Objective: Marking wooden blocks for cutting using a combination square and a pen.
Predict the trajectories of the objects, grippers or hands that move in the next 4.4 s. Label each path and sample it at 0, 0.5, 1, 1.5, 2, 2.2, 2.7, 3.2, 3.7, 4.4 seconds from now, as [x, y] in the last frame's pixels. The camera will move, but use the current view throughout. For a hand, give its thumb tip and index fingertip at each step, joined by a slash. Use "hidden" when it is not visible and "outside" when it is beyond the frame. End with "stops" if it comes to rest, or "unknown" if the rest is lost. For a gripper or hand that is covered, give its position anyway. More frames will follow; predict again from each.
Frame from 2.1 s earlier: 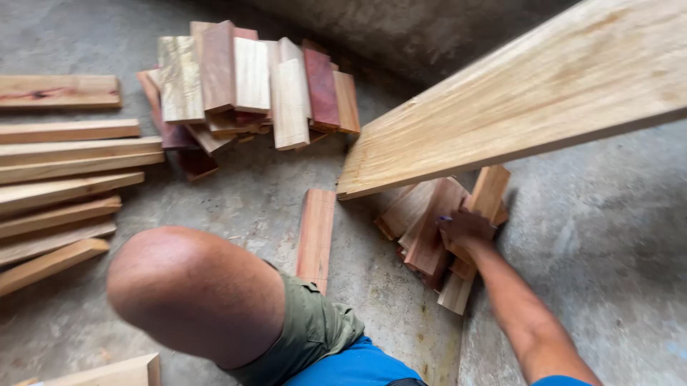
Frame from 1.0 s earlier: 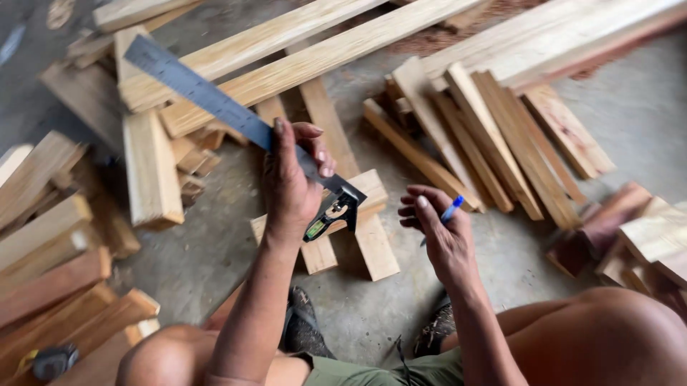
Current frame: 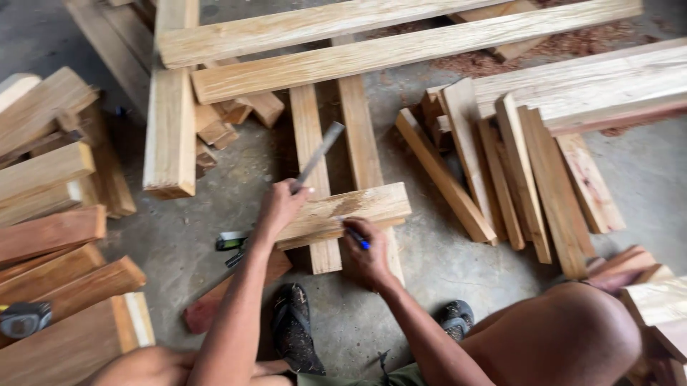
combination square: [292, 188] [267, 205] [258, 217] [250, 229] [213, 207] [175, 206] [160, 207] [217, 206] [244, 201] [263, 216]
blue-capped pen: [355, 236] [367, 245] [422, 224] [374, 293] [363, 321] [363, 321] [369, 308] [418, 258] [423, 257] [441, 244]
pale wooden block with dark patch: [341, 211] [341, 211] [345, 206] [298, 224] [279, 240] [269, 243] [270, 242] [336, 204] [338, 218] [359, 230]
left hand: [310, 188]/[305, 190] [284, 205]/[273, 201] [272, 213]/[270, 230] [257, 213]/[266, 218] [236, 205]/[244, 198] [207, 198]/[215, 185] [191, 199]/[193, 175] [234, 192]/[236, 190] [259, 198]/[269, 191] [281, 210]/[280, 231]
right hand: [346, 232]/[344, 223] [370, 236]/[367, 236] [413, 216]/[413, 208] [348, 271]/[356, 250] [332, 296]/[344, 280] [338, 294]/[344, 282] [350, 289]/[350, 278] [404, 239]/[407, 236] [415, 234]/[415, 228] [422, 229]/[423, 239]

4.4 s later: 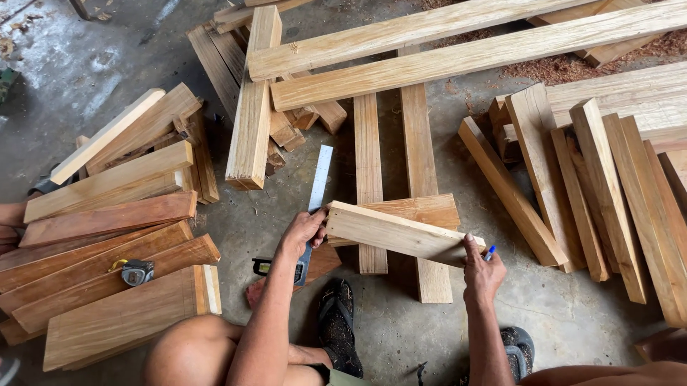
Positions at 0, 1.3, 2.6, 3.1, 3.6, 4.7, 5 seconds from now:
combination square: [313, 209] [329, 243] [308, 222] [311, 224] [320, 197] [307, 213] [310, 215]
blue-capped pen: [488, 255] [477, 253] [463, 220] [443, 199] [443, 175] [440, 201] [443, 214]
orange-brown wooden block: [406, 211] [406, 211] [354, 192] [362, 189] [372, 163] [368, 208] [371, 211]
yellowish wooden block with red knot: hidden hidden hidden hidden [386, 196] [388, 169] [388, 169]
left hand: [329, 205]/[327, 225] [342, 235]/[345, 243] [321, 218]/[315, 219] [331, 227]/[326, 231] [338, 201]/[332, 200] [324, 216]/[318, 226] [327, 214]/[314, 211]
right hand: [468, 237]/[470, 248] [462, 235]/[474, 235] [450, 215]/[456, 211] [435, 217]/[436, 189] [434, 186]/[443, 174] [425, 210]/[439, 207] [433, 242]/[436, 195]

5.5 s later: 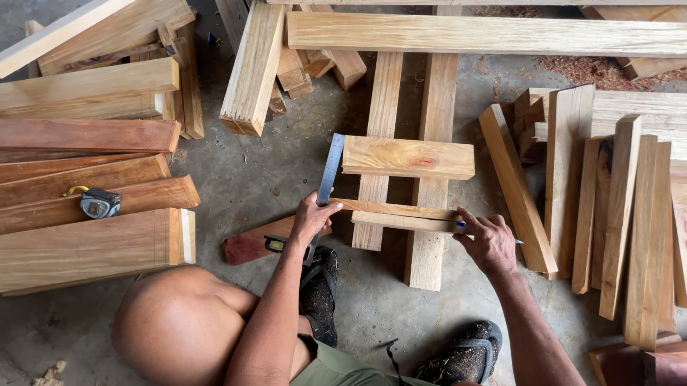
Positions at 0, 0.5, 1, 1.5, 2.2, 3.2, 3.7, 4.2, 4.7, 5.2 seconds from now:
combination square: [323, 196] [327, 194] [322, 191] [340, 200] [376, 193] [370, 189] stops
blue-capped pen: [472, 228] [474, 226] [485, 229] [377, 262] [410, 254] [411, 249] [411, 247] [413, 247] [412, 246] [435, 217]
left hand: [339, 204]/[332, 191] [341, 205]/[333, 193] [340, 194]/[330, 188] [335, 159]/[362, 167] [382, 205]/[372, 161] [397, 231]/[403, 205] [397, 234]/[405, 206] stops
right hand: [455, 238]/[459, 208] [457, 237]/[461, 209] [452, 239]/[469, 205] [372, 271]/[361, 232] [408, 255]/[403, 231] [408, 252]/[405, 228] [405, 251]/[406, 227] [405, 250]/[405, 228] [405, 250]/[405, 229] [421, 224]/[422, 212]

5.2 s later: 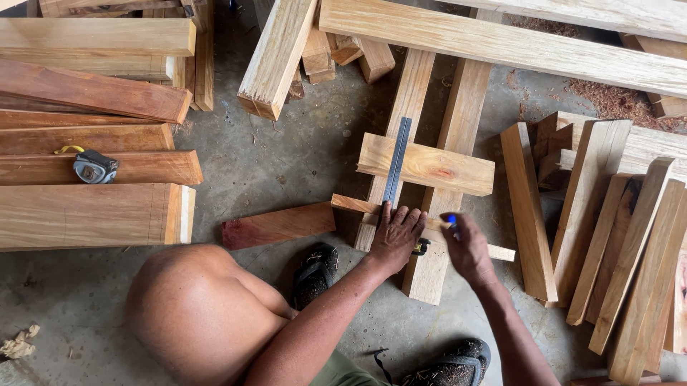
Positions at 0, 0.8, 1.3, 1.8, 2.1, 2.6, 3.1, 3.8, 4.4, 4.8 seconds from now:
blue-capped pen: [454, 226] [376, 197] [380, 205] [385, 207] [366, 235] [455, 185] [439, 221] stops
left hand: [407, 239]/[424, 212] [415, 233]/[418, 214] [419, 232]/[415, 212] [419, 235]/[414, 212] [425, 230]/[424, 211] [416, 232]/[426, 209] [417, 228]/[426, 205] [410, 226]/[419, 204] stops
right hand: [438, 232]/[440, 219] [368, 206]/[380, 199] [373, 211]/[379, 204] [377, 212]/[382, 204] [370, 228]/[366, 222] [442, 201]/[439, 195] [443, 233]/[439, 212] [438, 234]/[438, 214] stops

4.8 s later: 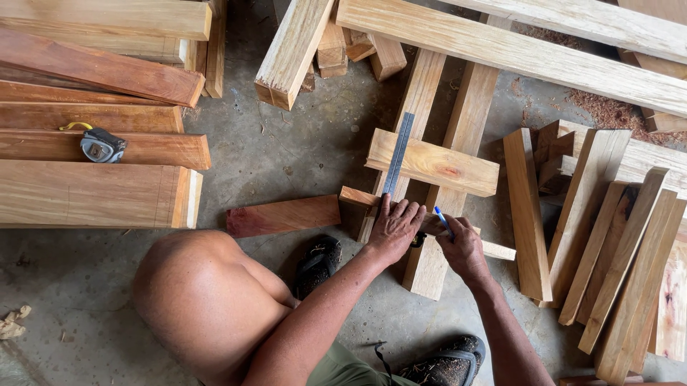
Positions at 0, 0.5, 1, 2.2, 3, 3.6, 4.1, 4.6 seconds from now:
combination square: [391, 182] [391, 183] [393, 184] [393, 187] [422, 235] [491, 233] [464, 220] [465, 218]
blue-capped pen: [442, 220] [400, 219] [365, 235] [371, 237] [419, 276] [479, 297] [456, 288] [458, 287]
left hand: [409, 227]/[422, 205] [419, 229]/[422, 213] [413, 237]/[425, 209] [412, 237]/[425, 212] [445, 235]/[433, 214] [461, 260]/[465, 241] [453, 261]/[469, 233] [454, 255]/[465, 247]
right hand: [438, 236]/[440, 218] [404, 227]/[399, 214] [369, 235]/[360, 227] [366, 239]/[368, 223] [422, 260]/[409, 256] [470, 279]/[466, 267] [447, 272]/[444, 263] [448, 271]/[446, 262]

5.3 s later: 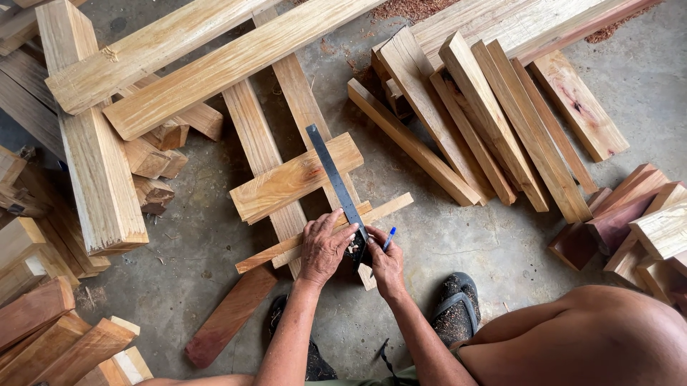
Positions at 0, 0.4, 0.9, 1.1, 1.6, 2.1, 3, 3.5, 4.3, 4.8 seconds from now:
combination square: [342, 195] [342, 196] [342, 197] [342, 197] [343, 197] [344, 199] [344, 196] [347, 198] [355, 191] [356, 190]
blue-capped pen: [385, 244] [387, 243] [387, 243] [385, 243] [386, 242] [397, 232] [386, 235] [387, 228] [394, 225] [407, 221]
left hand: [353, 238]/[357, 224] [353, 238]/[357, 225] [353, 238]/[357, 225] [352, 238]/[356, 225] [352, 237]/[356, 224] [352, 237]/[356, 225] [352, 234]/[357, 223] [355, 236]/[359, 223] [363, 231]/[368, 218] [365, 231]/[368, 218]
right hand: [370, 239]/[365, 228] [370, 239]/[365, 228] [370, 239]/[365, 228] [370, 240]/[365, 228] [370, 239]/[365, 228] [385, 222]/[381, 219] [374, 230]/[374, 222] [372, 232]/[368, 231] [379, 227]/[375, 222] [396, 214]/[395, 214]

